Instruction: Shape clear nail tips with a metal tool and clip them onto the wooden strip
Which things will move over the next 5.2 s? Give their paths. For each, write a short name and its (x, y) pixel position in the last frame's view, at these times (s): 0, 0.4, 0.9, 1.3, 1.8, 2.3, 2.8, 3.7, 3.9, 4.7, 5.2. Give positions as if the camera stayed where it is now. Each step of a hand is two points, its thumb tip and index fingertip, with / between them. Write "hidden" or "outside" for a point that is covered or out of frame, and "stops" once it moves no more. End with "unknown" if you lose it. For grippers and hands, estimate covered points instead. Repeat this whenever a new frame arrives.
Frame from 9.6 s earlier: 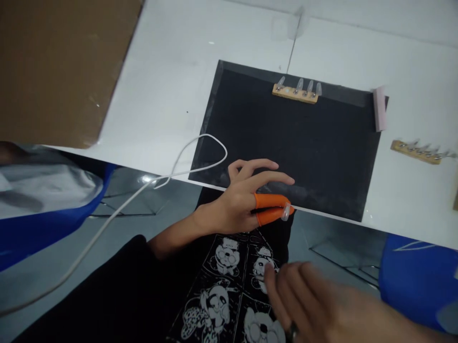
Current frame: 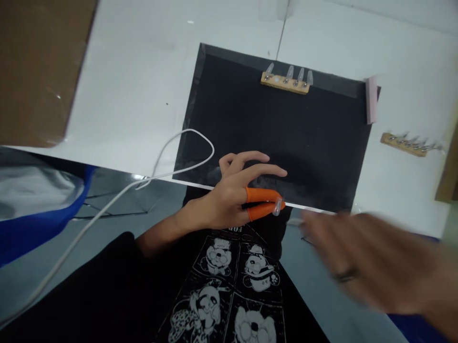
small flat metal tool: (295, 223) (300, 216) (306, 206) (295, 220) (304, 204) (312, 188) (317, 187) (325, 186) (303, 209) (301, 197) (319, 196)
clear nail tip: (277, 207) (277, 206) (276, 204) (277, 203) (277, 196) (282, 194) (286, 189) (290, 193) stops
left hand: (277, 205)/(276, 203) (277, 204)/(275, 203) (275, 203)/(273, 202) (274, 201)/(275, 201) (275, 195)/(275, 194) (280, 192)/(282, 192) (284, 187)/(285, 188) (287, 191)/(289, 191) stops
right hand: (301, 253)/(285, 235) (296, 277)/(278, 248) (304, 257)/(288, 230) (299, 248)/(288, 226) (298, 264)/(281, 245) (319, 224)/(296, 206) (304, 256)/(285, 233) (317, 233)/(301, 211) (323, 237)/(303, 217) (316, 228)/(303, 207) (327, 223)/(317, 196)

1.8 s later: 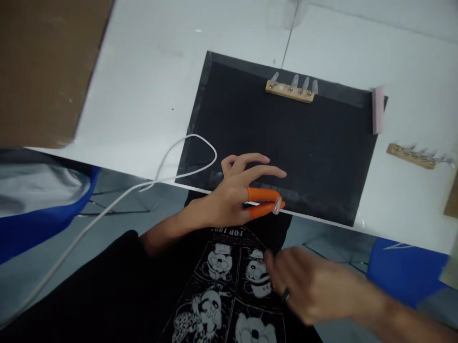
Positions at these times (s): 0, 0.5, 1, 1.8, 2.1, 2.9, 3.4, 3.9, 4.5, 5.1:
small flat metal tool: (304, 215) (313, 199) (318, 198) (326, 197) (303, 219) (301, 207) (319, 208) (279, 242) (299, 216) (282, 220)
clear nail tip: (277, 205) (282, 203) (286, 198) (290, 202) (290, 200) (292, 199) (291, 201) (288, 198) (288, 195) (289, 131)
left hand: (275, 204)/(276, 203) (280, 201)/(282, 201) (285, 196)/(286, 197) (288, 200)/(289, 199) (288, 199)/(289, 199) (289, 197)/(290, 197) (289, 198)/(290, 199) (288, 196)/(288, 197) (288, 193)/(289, 194) (289, 134)/(290, 132)
right hand: (296, 276)/(279, 255) (319, 236)/(296, 217) (302, 268)/(284, 242) (317, 245)/(301, 221) (323, 250)/(303, 228) (315, 239)/(303, 217) (327, 237)/(317, 208) (306, 264)/(289, 240) (321, 237)/(303, 217) (298, 223)/(289, 215)

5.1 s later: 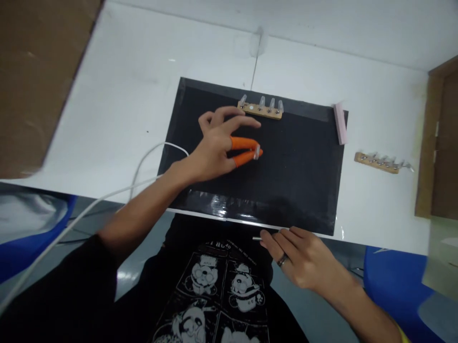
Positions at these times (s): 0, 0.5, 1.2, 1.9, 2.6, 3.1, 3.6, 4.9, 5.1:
small flat metal tool: (257, 239) (255, 227) (248, 225) stops
clear nail tip: (257, 152) (254, 109) (254, 105) (253, 102) hidden hidden hidden hidden hidden
left hand: (257, 154)/(258, 152) (254, 112)/(254, 112) (255, 109)/(253, 109) (258, 105)/(255, 103) (264, 94)/(258, 71) (260, 100)/(251, 101) (253, 102)/(251, 105) (265, 112)/(262, 106) (264, 114)/(262, 107)
right hand: (272, 242)/(263, 234) (262, 230)/(257, 225) (254, 228)/(249, 223) (255, 231)/(249, 226) stops

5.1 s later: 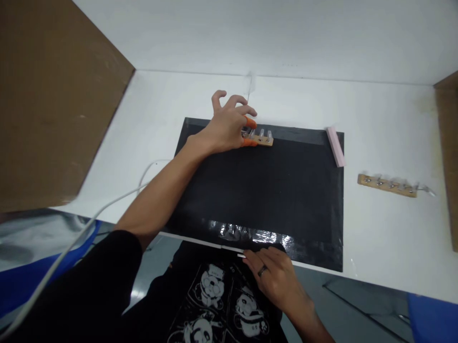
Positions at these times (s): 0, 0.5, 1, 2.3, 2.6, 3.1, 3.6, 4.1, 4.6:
small flat metal tool: (242, 255) (242, 256) (245, 262) hidden (275, 160) (275, 156) (274, 154) stops
clear nail tip: (252, 133) (244, 176) (242, 188) (266, 159) (271, 167) (269, 162) (266, 161) stops
left hand: (256, 143)/(253, 137) (250, 184)/(246, 175) (239, 206)/(240, 183) (262, 154)/(260, 150) (265, 163)/(266, 151) (264, 158)/(264, 148) (264, 159)/(260, 149) (263, 161)/(262, 155) (262, 160)/(260, 157)
right hand: (247, 261)/(243, 255) (247, 261)/(244, 256) (252, 266)/(246, 260) (278, 166)/(278, 161) (274, 167)/(273, 162) (275, 159)/(273, 159) (274, 156)/(273, 158) stops

